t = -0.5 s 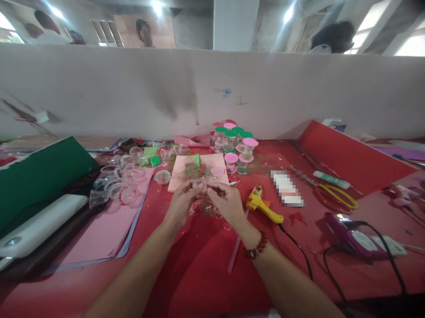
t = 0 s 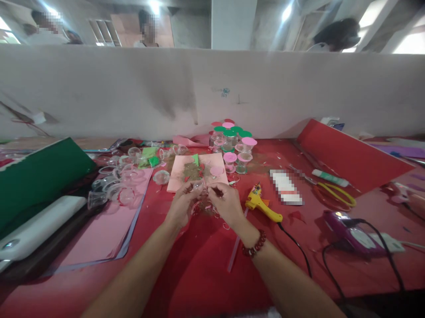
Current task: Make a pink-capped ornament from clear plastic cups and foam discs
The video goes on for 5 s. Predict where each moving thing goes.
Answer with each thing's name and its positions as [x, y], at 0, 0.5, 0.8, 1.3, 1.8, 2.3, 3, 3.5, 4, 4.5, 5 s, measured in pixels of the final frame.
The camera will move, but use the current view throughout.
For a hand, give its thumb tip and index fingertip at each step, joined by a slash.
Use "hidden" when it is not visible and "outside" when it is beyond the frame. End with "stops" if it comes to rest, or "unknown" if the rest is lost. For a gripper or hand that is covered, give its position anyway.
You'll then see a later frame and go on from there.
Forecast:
clear plastic hourglass-shaped cup piece: [200, 187] [202, 187] [202, 188] [202, 191] [202, 190] [206, 190] [208, 193] [212, 194] [205, 191] [206, 195] [209, 198]
left hand: [206, 189]/[203, 185] [206, 189]/[204, 185] [206, 190]/[205, 186] [204, 192]/[203, 194] [198, 183]/[199, 192] [208, 189]/[209, 195] [210, 193]/[211, 188] [209, 198]/[209, 188] [199, 186]/[205, 184] [201, 185]/[205, 197] [206, 188]/[206, 197]
right hand: [210, 191]/[204, 193] [210, 186]/[207, 190] [210, 186]/[208, 190] [225, 177]/[222, 182] [213, 186]/[207, 182] [209, 186]/[205, 192] [212, 185]/[212, 194] [224, 177]/[225, 187] [226, 176]/[227, 181] [211, 188]/[205, 185] [213, 192]/[208, 191]

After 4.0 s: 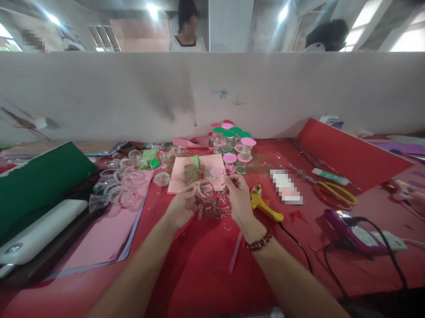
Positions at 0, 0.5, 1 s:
left hand: [200, 187]/[205, 185] [202, 186]/[205, 198] [206, 189]/[207, 198]
right hand: [226, 176]/[228, 182] [211, 189]/[206, 186] [214, 193]/[209, 192]

